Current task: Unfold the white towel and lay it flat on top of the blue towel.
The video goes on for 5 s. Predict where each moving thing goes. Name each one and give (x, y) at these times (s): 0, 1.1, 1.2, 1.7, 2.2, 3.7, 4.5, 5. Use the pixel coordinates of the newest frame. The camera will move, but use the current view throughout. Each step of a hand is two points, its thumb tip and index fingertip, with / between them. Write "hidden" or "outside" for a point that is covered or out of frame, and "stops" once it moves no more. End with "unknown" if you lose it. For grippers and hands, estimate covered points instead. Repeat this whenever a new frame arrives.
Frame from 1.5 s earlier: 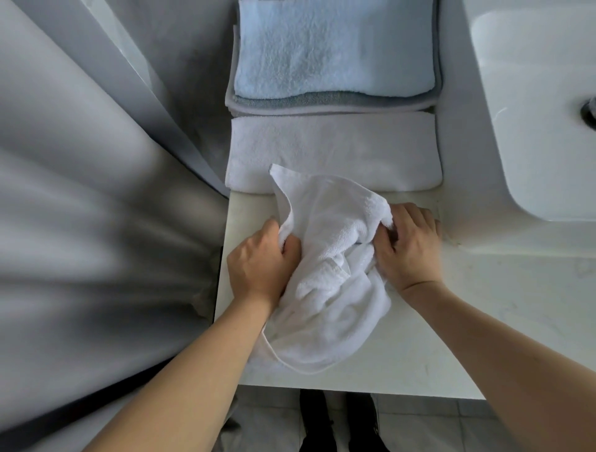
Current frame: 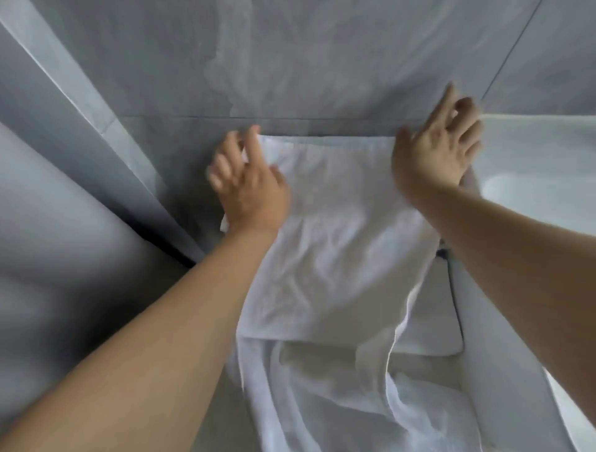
white hotel towel with gold lettering: (340, 303) (344, 289) (344, 293) (336, 287) (334, 283) (331, 274) (330, 278) (338, 291)
left hand: (273, 170)/(255, 139) (318, 190)/(308, 159) (321, 190)/(309, 159) (312, 163)/(302, 137) (267, 165)/(249, 153) (273, 155)/(279, 151) (299, 212)/(290, 177) (297, 281)/(293, 240)
right hand: (410, 127)/(450, 89) (367, 170)/(371, 159) (373, 165)/(375, 153) (391, 117)/(394, 116) (364, 173)/(358, 155) (364, 172)/(358, 147) (366, 173)/(364, 158) (368, 176)/(365, 163)

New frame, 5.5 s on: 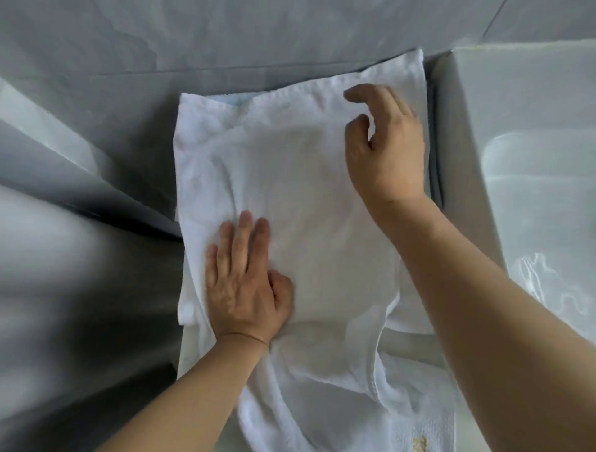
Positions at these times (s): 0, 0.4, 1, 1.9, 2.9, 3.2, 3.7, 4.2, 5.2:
white hotel towel with gold lettering: (312, 275) (309, 277) (310, 282) (309, 291) (305, 374) (301, 389) (295, 415) (308, 432) (312, 345)
left hand: (270, 273)/(259, 222) (272, 271)/(260, 222) (274, 269)/(263, 224) (290, 385)/(299, 335) outside outside outside outside (284, 251)/(286, 246)
right hand: (369, 121)/(354, 93) (374, 271)/(378, 239) (377, 269)/(375, 237) (381, 274)/(382, 245) (416, 411)/(415, 409) (392, 434)/(438, 413) outside outside/(469, 451) (357, 337)/(381, 286)

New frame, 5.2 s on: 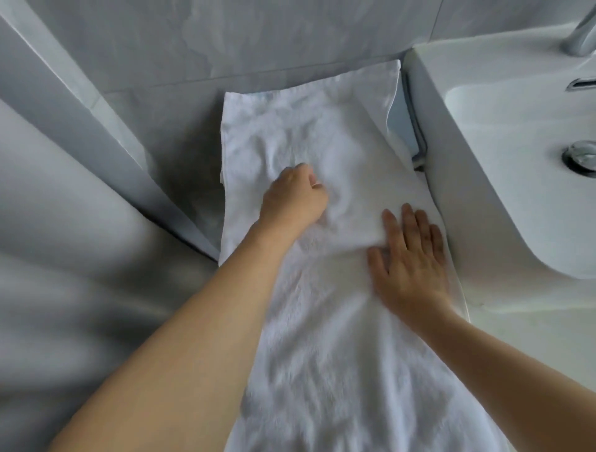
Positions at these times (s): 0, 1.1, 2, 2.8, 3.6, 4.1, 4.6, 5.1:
white hotel towel with gold lettering: (340, 266) (347, 255) (335, 258) (337, 271) (335, 291) (337, 289) (352, 282) (326, 205)
left hand: (312, 184)/(312, 185) (413, 125)/(400, 95) (331, 305)/(320, 267) (326, 305)/(315, 268) (287, 440)/(273, 377) outside/(329, 445) (244, 384)/(242, 387) (186, 188)/(194, 182)
right hand: (377, 249)/(390, 212) (378, 251)/(391, 216) (379, 254)/(389, 213) (393, 344)/(387, 294) (407, 445)/(399, 376) outside/(401, 451) (512, 360)/(510, 369) (439, 136)/(437, 137)

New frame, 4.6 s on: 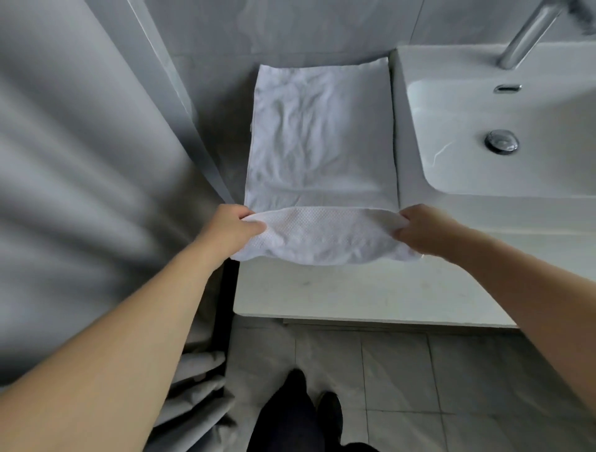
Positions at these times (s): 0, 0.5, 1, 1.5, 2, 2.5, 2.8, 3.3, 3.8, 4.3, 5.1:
white hotel towel with gold lettering: (324, 177) (318, 143) (324, 118) (324, 133) (324, 128) (326, 125) (325, 117) (323, 111) (324, 120) (330, 126) (328, 129)
left hand: (263, 222)/(262, 225) (237, 123)/(242, 120) (256, 64)/(258, 75) (266, 74)/(264, 83) (274, 68)/(275, 71) (269, 64)/(260, 63) (279, 58)/(271, 63) (284, 48)/(276, 44) (276, 57)/(278, 56) (267, 62)/(262, 80) (298, 101)/(287, 80)
right hand: (400, 227)/(399, 232) (388, 108)/(389, 110) (387, 50)/(389, 48) (379, 79)/(380, 70) (377, 74)/(379, 73) (385, 73)/(382, 67) (365, 66)/(359, 53) (341, 73)/(343, 67) (336, 74)/(341, 74) (363, 66)/(376, 67) (349, 100)/(356, 82)

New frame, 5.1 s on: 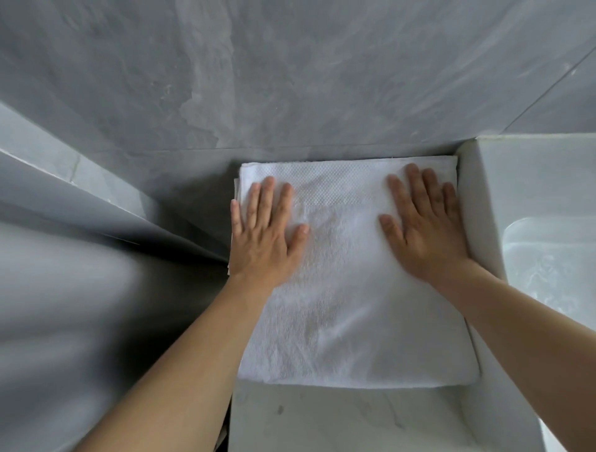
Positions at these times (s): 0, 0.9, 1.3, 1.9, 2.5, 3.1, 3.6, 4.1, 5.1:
white hotel towel with gold lettering: (352, 272) (348, 265) (346, 263) (349, 273) (348, 280) (346, 278) (348, 269) (348, 269) (351, 203)
left hand: (301, 224)/(282, 183) (328, 312)/(322, 269) (349, 352)/(348, 307) (331, 349)/(325, 303) (291, 346)/(270, 303) (320, 380)/(319, 327) (304, 371)/(319, 330) (318, 363)/(322, 333) (240, 155)/(237, 157)
right hand: (386, 217)/(395, 178) (384, 303)/(391, 260) (386, 305)/(391, 261) (387, 322)/(397, 282) (387, 340)/(396, 300) (387, 342)/(396, 301) (388, 342)/(396, 302) (370, 358)/(387, 312) (435, 161)/(434, 144)

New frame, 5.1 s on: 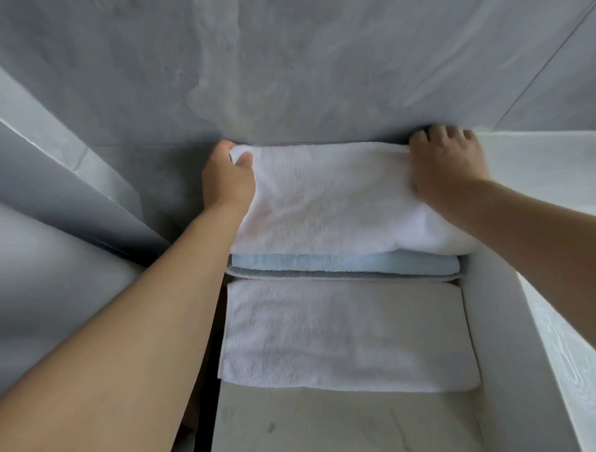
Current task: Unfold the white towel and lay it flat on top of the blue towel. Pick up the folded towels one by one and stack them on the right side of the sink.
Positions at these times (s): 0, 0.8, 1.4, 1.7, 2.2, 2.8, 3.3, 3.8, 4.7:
white hotel towel with gold lettering: (349, 199) (348, 213) stops
left hand: (241, 149)/(238, 153) (256, 157)/(254, 169) (351, 202)/(343, 170) (334, 208)/(323, 168) (308, 206)/(283, 166) (313, 261)/(289, 216) (341, 436)/(324, 380) (332, 433)/(319, 384) outside
right hand: (431, 157)/(429, 143) (365, 216)/(369, 179) (379, 203)/(378, 170) (378, 203)/(378, 170) (378, 204)/(377, 171) (394, 244)/(402, 209) (399, 447)/(399, 389) (402, 444)/(399, 391) outside

